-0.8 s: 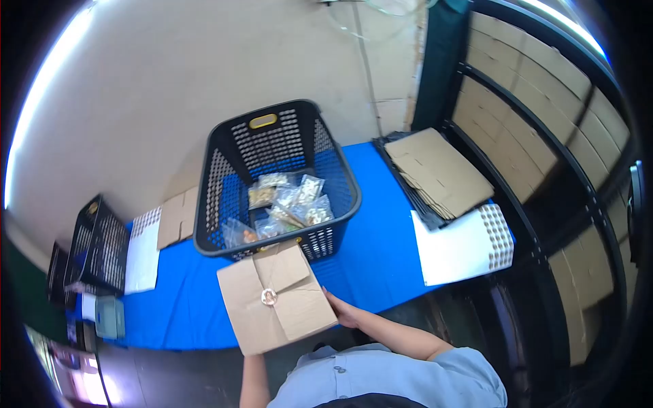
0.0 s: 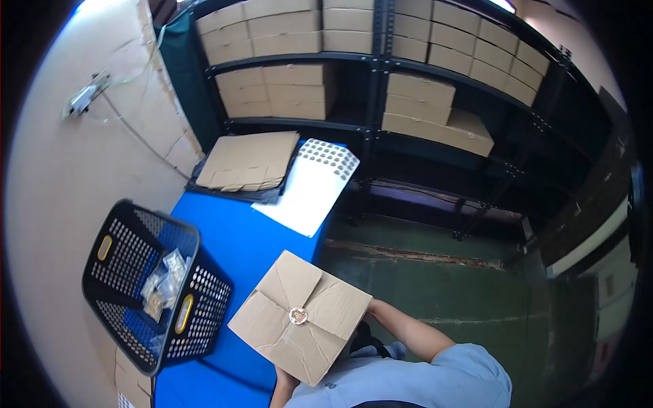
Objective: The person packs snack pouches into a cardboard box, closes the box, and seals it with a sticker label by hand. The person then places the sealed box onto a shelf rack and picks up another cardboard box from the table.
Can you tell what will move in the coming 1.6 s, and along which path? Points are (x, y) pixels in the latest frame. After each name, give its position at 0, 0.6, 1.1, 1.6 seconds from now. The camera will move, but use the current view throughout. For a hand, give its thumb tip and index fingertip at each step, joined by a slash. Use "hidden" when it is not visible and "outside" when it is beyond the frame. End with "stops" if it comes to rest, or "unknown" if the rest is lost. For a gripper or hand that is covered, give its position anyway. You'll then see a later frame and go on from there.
sealed cardboard box with round sticker: (299, 317) (377, 275) (413, 238) (380, 187)
left hand: (271, 351)/(289, 344) (346, 285)/(363, 286) (381, 239)/(393, 247) (348, 178)/(362, 192)

